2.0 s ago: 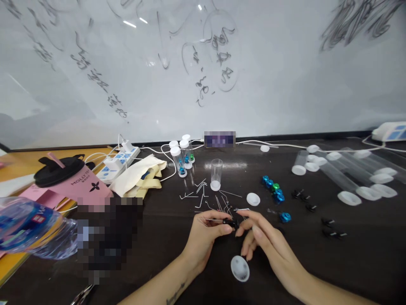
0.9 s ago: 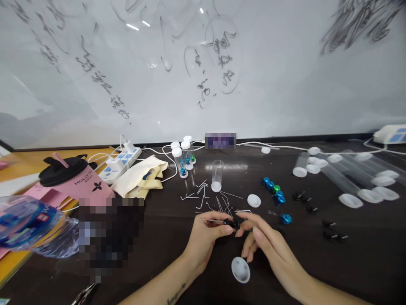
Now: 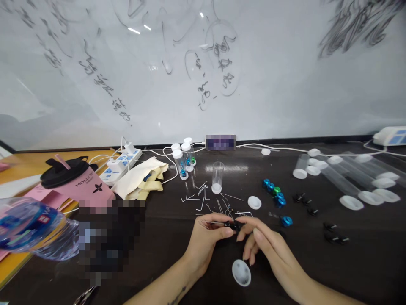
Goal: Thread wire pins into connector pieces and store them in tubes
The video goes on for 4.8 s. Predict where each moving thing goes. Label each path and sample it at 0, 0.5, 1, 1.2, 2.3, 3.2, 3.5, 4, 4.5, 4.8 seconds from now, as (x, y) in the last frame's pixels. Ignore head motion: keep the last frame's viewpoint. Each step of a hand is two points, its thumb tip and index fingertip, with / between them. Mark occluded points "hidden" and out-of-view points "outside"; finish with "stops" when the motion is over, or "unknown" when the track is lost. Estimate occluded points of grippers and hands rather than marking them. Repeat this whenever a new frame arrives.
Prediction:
black connector piece with wire pin: (234, 226) (235, 227) (235, 226) (235, 226) (234, 226) (234, 227) (234, 227) (234, 228) (239, 234) (239, 233)
left hand: (237, 234)/(231, 221) (236, 234)/(231, 220) (236, 233)/(230, 219) (236, 234)/(230, 220) (236, 233)/(230, 220) (236, 233)/(230, 220) (236, 233)/(230, 220) (238, 235)/(232, 222) (244, 243)/(238, 229) (242, 241)/(237, 228)
right hand: (252, 228)/(237, 219) (253, 229)/(238, 221) (254, 229)/(239, 219) (254, 229)/(239, 219) (254, 231)/(238, 218) (254, 230)/(237, 220) (254, 230)/(237, 219) (251, 232)/(238, 221) (244, 235)/(241, 235) (248, 232)/(241, 232)

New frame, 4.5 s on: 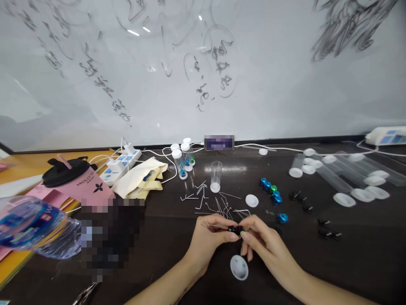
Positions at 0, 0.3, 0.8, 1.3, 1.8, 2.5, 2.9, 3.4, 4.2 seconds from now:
black connector piece with wire pin: (236, 230) (236, 229) (234, 226) (235, 227) (236, 229) (239, 227) (242, 232) (238, 236) (239, 238)
left hand: (241, 238)/(236, 225) (239, 236)/(235, 224) (238, 233)/(233, 222) (238, 235)/(233, 223) (241, 238)/(235, 225) (242, 241)/(238, 222) (252, 251)/(244, 227) (246, 245)/(243, 233) (245, 240)/(252, 234)
right hand: (242, 231)/(239, 231) (245, 228)/(238, 228) (249, 225)/(238, 222) (240, 232)/(235, 224) (240, 232)/(238, 235) (245, 229)/(240, 232) (248, 235)/(244, 238) (244, 238)/(242, 248) (254, 220)/(243, 210)

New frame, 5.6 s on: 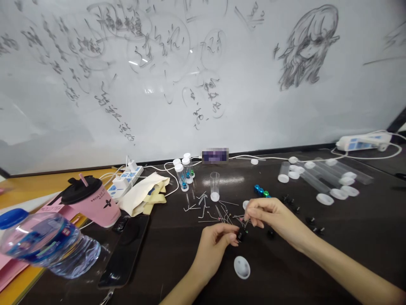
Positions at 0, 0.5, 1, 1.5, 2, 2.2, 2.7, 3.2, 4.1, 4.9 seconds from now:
black connector piece with wire pin: (242, 234) (234, 177) (231, 177) (227, 180) (218, 201) (216, 208) (217, 214) (212, 191) stops
clear plastic tube with white base: (215, 186) (214, 183) (227, 180) (228, 178) (223, 195) (222, 202) (222, 207) (210, 183) (214, 187) (213, 187)
left hand: (237, 234)/(241, 231) (222, 189)/(212, 176) (229, 184)/(230, 170) (224, 182)/(232, 169) (233, 194)/(235, 183) (234, 195)/(238, 187) (237, 195)/(236, 188) (214, 177)/(208, 169) (219, 190)/(214, 179) (199, 196)/(200, 196)
right hand: (246, 209)/(247, 220) (255, 160)/(247, 162) (251, 165)/(244, 167) (245, 181)/(230, 180) (240, 186)/(228, 183) (239, 194)/(227, 194) (239, 193)/(227, 195) (243, 191)/(236, 186) (245, 205)/(245, 199) (252, 197)/(249, 189)

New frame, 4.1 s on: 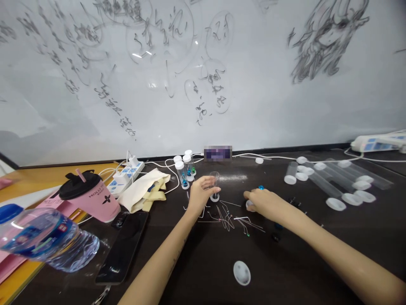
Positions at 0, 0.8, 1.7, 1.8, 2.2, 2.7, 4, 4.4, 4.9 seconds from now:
bent metal wire pin: hidden hidden hidden (200, 193) (218, 216) (225, 218) hidden hidden hidden
left hand: (221, 190)/(216, 178) (199, 195)/(200, 195) (204, 194)/(201, 191) (203, 195)/(201, 197) (221, 213)/(219, 217) (229, 213)/(227, 218) (201, 194)/(198, 191) (196, 197)/(197, 201) (200, 192)/(200, 190)
right hand: (248, 206)/(248, 200) (256, 200)/(253, 190) (254, 207)/(248, 196) (251, 205)/(245, 196) (222, 214)/(222, 212) (222, 207)/(225, 214) (249, 205)/(242, 197) (255, 208)/(246, 201) (248, 206)/(246, 199)

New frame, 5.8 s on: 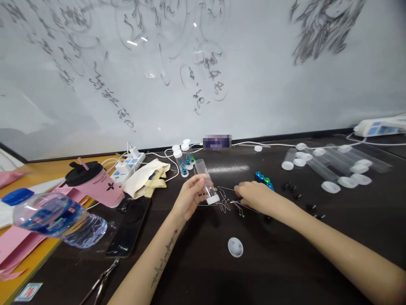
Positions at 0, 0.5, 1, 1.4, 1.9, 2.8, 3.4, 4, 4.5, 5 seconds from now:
black connector piece with wire pin: (211, 193) (211, 199) (212, 202) (213, 205) (211, 209) hidden hidden hidden hidden hidden
clear plastic tube with white base: (206, 181) (215, 196) (220, 200) (211, 190) (218, 194) (220, 197) (222, 198) (220, 189) (196, 172) (192, 164)
white round tube cap: hidden hidden hidden (246, 186) (234, 177) (230, 180) (230, 181) (219, 170) (193, 159) (189, 152)
bent metal wire pin: hidden (233, 183) (223, 190) hidden hidden hidden hidden hidden hidden hidden
left hand: (206, 179)/(208, 176) (215, 207)/(215, 188) (223, 209)/(224, 192) (210, 190)/(215, 182) (218, 197)/(222, 188) (221, 199)/(226, 188) (222, 198)/(227, 188) (223, 197)/(219, 184) (201, 173)/(194, 169) (198, 165)/(184, 152)
right hand: (239, 201)/(238, 195) (240, 187)/(240, 191) (235, 186)/(229, 190) (245, 183)/(243, 177) (234, 184)/(225, 171) (232, 189)/(223, 177) (232, 188)/(221, 176) (229, 191)/(216, 160) (253, 157)/(241, 144) (252, 171)/(240, 161)

